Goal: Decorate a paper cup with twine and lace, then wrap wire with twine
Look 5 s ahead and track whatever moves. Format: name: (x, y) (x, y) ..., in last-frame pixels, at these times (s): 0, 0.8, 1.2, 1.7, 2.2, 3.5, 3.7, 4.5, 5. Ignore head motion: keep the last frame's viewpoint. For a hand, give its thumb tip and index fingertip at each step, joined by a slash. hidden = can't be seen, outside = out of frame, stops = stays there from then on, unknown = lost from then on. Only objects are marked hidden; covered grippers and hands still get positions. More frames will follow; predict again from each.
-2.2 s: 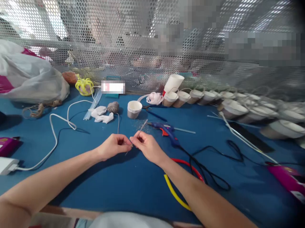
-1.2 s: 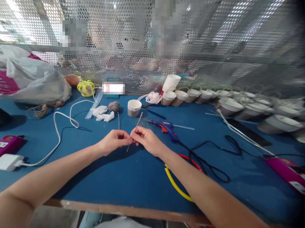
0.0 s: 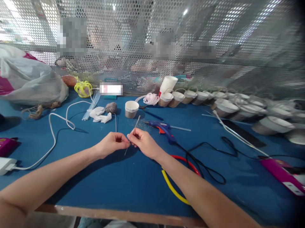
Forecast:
left hand: (132, 146)/(128, 145) (129, 145)/(125, 146) (126, 144)/(123, 146) (129, 145)/(123, 148) (130, 146)/(123, 149) (130, 146)/(125, 149) (130, 147)/(126, 149) (129, 148)/(124, 149) (130, 148)/(127, 147)
right hand: (127, 134)/(131, 140) (126, 136)/(129, 140) stops

